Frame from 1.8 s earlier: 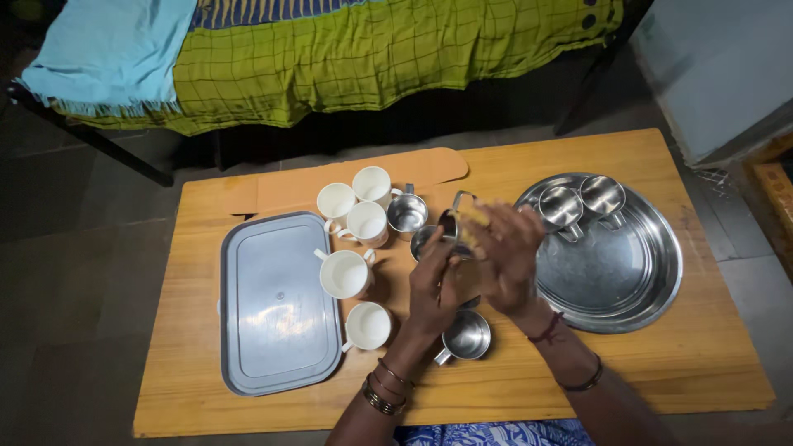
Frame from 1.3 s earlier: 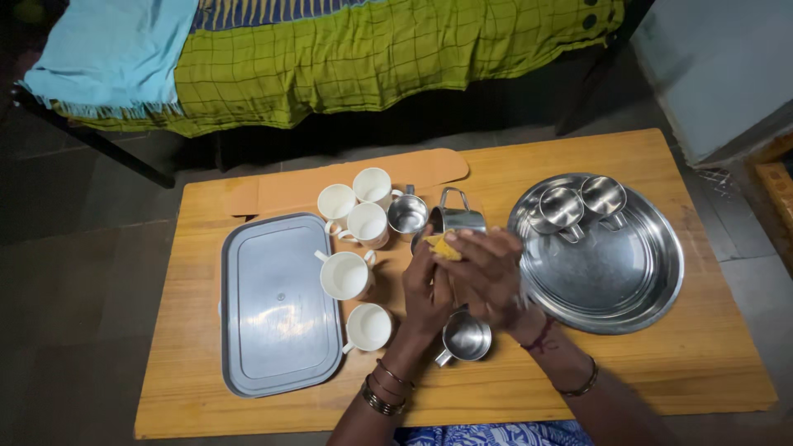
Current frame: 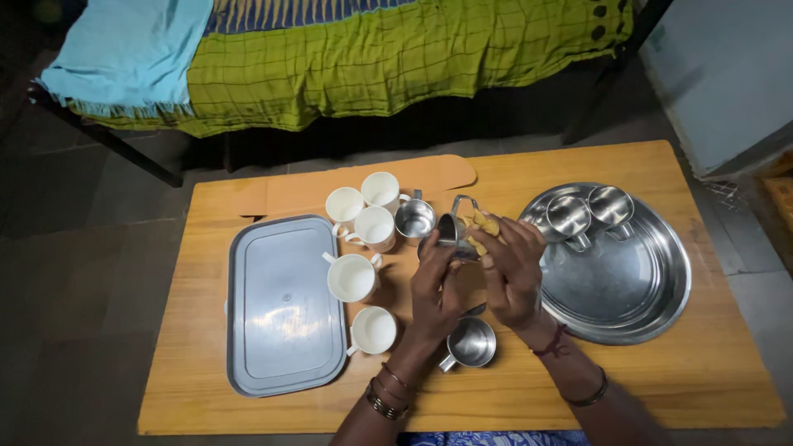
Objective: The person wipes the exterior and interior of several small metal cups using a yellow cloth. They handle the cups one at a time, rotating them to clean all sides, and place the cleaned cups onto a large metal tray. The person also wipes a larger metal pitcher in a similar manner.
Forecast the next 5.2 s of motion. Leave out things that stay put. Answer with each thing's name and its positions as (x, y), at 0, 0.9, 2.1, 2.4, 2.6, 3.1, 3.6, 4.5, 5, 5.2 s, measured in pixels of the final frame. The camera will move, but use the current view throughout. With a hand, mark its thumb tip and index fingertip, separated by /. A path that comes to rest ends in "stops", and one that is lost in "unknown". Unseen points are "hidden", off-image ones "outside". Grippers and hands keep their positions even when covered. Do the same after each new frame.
small steel cup with handle: (460, 233) (498, 231) (473, 233) (477, 243) (473, 239) (485, 252) (476, 248) (501, 266) (483, 248) (465, 237)
yellow cloth: (481, 229) (509, 246) (472, 252) (506, 226) (495, 238) (514, 230) (521, 221) (519, 236) (496, 237) (486, 237)
left hand: (455, 265)/(461, 250) (483, 267)/(495, 247) (458, 265)/(468, 255) (466, 274)/(473, 257) (465, 275)/(473, 259) (492, 291)/(501, 266) (471, 288)/(488, 270) (478, 275)/(484, 269) (461, 265)/(466, 257) (446, 257)/(452, 246)
right hand: (487, 256)/(476, 231) (517, 276)/(499, 255) (472, 276)/(458, 261) (507, 249)/(496, 225) (496, 259)/(490, 243) (517, 246)/(505, 229) (520, 229)/(516, 211) (534, 230)/(517, 213) (515, 230)/(509, 215) (490, 261)/(481, 251)

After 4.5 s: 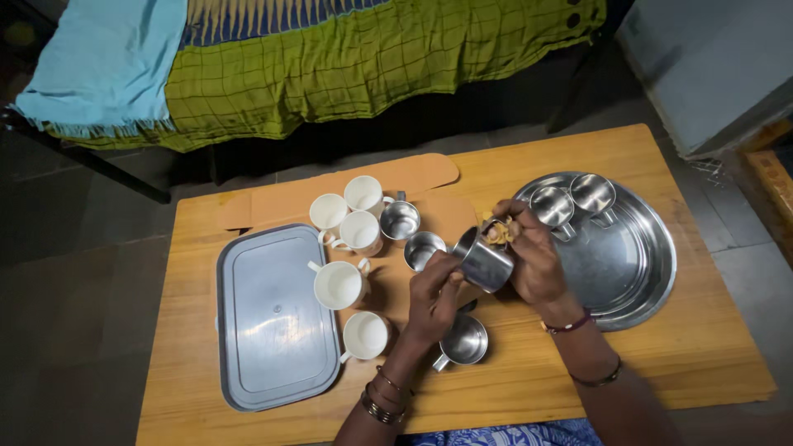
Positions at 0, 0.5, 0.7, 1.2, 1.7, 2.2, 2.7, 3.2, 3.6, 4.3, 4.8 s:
small steel cup with handle: (483, 261) (464, 245) (447, 236) (435, 233) (443, 235) (434, 232) stops
yellow cloth: (498, 230) (475, 233) (466, 234) (469, 234) (473, 234) (460, 251) (466, 244) (479, 226) (465, 249) stops
left hand: (461, 273)/(467, 266) (444, 264)/(449, 255) (429, 256)/(435, 245) (411, 250)/(424, 235) (420, 251)/(430, 240) (413, 248)/(426, 237) (408, 251)/(422, 237) (418, 251)/(428, 236) stops
right hand: (512, 223)/(495, 208) (494, 225)/(486, 210) (472, 258)/(461, 249) (474, 244)/(470, 229) (477, 244)/(478, 231) (462, 263)/(459, 253) (465, 255)/(464, 242) (484, 234)/(482, 217) (470, 257)/(465, 248) stops

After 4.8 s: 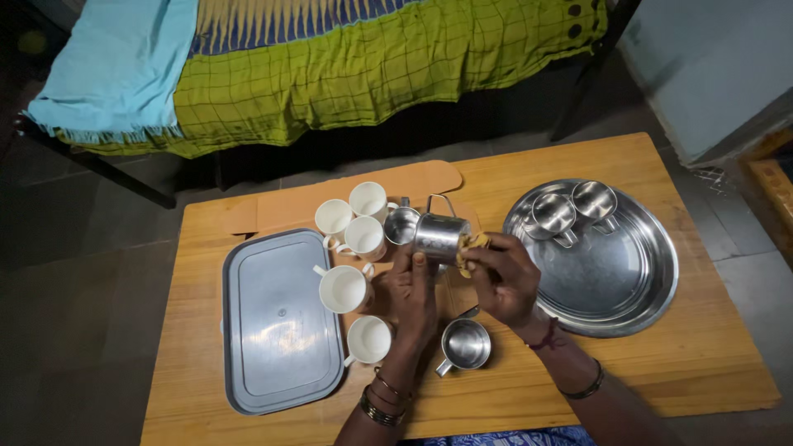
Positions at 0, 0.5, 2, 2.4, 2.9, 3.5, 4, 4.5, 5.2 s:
yellow cloth: (470, 250) (475, 234) (482, 235) (470, 240) (483, 237) (462, 264) stops
right hand: (471, 260)/(469, 249) (476, 245)/(472, 231) (480, 247)/(479, 235) (470, 251)/(467, 236) (481, 247)/(478, 236) (466, 259)/(463, 248) (466, 262)/(463, 253) stops

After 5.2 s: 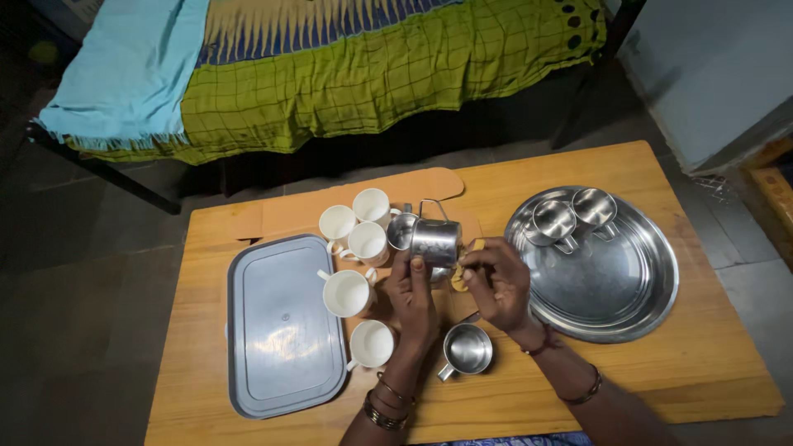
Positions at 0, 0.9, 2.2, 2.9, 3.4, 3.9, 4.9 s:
small steel cup with handle: (435, 243) (435, 243) (438, 241) (435, 241) (446, 240) (451, 248) (462, 252)
yellow cloth: (465, 269) (470, 253) (466, 264) (465, 263) (454, 258) (477, 253) (493, 244)
left hand: (417, 260)/(428, 248) (417, 260)/(428, 251) (421, 260)/(429, 250) (420, 259)/(430, 249) (442, 271)/(443, 256) (456, 287)/(465, 264) (455, 280)/(460, 264)
right hand: (469, 269)/(467, 261) (472, 261)/(469, 248) (467, 267)/(464, 257) (468, 264)/(466, 253) (461, 273)/(462, 264) (482, 250)/(478, 237) (496, 230)/(483, 214)

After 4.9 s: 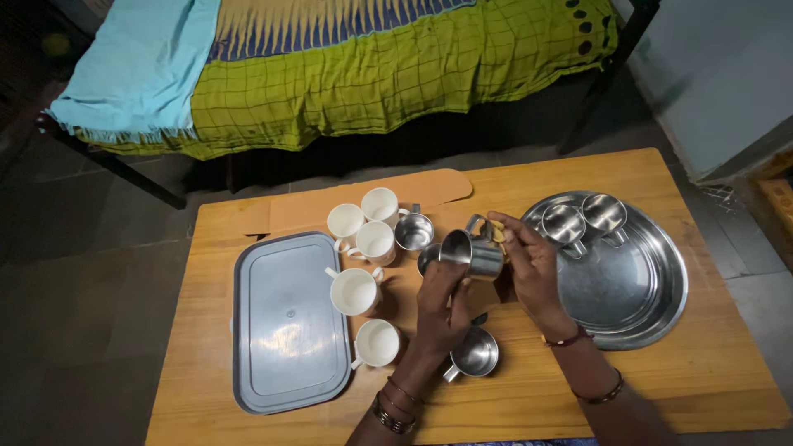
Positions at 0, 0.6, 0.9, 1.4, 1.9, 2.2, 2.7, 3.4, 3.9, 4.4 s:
small steel cup with handle: (472, 254) (469, 264) (465, 264) (458, 261) (462, 260) (452, 254) (452, 252) (461, 286) (448, 260) (453, 263)
yellow cloth: (503, 247) (504, 254) (504, 255) (487, 258) (488, 260) (488, 249) (483, 252) (488, 265) (489, 259) (490, 256)
left hand: (464, 282)/(470, 266) (468, 279)/(468, 267) (463, 277)/(464, 269) (473, 280)/(472, 277) (479, 282)/(476, 274) (465, 275)/(465, 261) (454, 270)/(453, 263) (438, 273)/(452, 270) (471, 273)/(434, 246) (476, 278)/(448, 251)
right hand: (506, 233)/(493, 217) (489, 256)/(490, 232) (489, 263)/(493, 241) (489, 262)/(481, 241) (490, 255)/(481, 243) (496, 256)/(489, 234) (487, 254)/(477, 232) (480, 266)/(468, 257) (479, 266)/(492, 244) (484, 262)/(491, 244)

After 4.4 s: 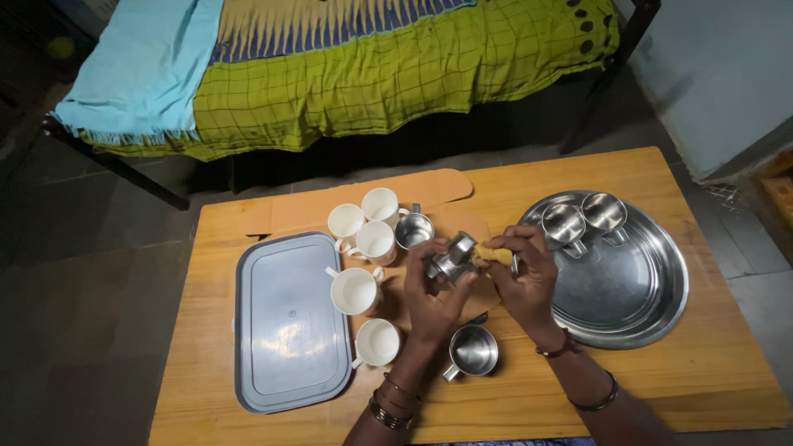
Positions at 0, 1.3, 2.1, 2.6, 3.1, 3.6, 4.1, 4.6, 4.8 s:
yellow cloth: (488, 255) (489, 249) (468, 279) (481, 255) (471, 283) hidden hidden hidden hidden
left hand: (474, 276)/(446, 250) (438, 262)/(444, 242) (426, 259)/(428, 241) (430, 264)/(436, 243) (423, 263)/(425, 242) (444, 269)/(446, 249) (433, 261)/(433, 242) stops
right hand: (482, 260)/(489, 243) (491, 254)/(487, 237) (478, 279)/(470, 266) (483, 261)/(479, 246) (475, 279)/(468, 270) (483, 266)/(479, 258) (472, 295)/(468, 284) (477, 294)/(465, 280) (475, 291)/(457, 282)

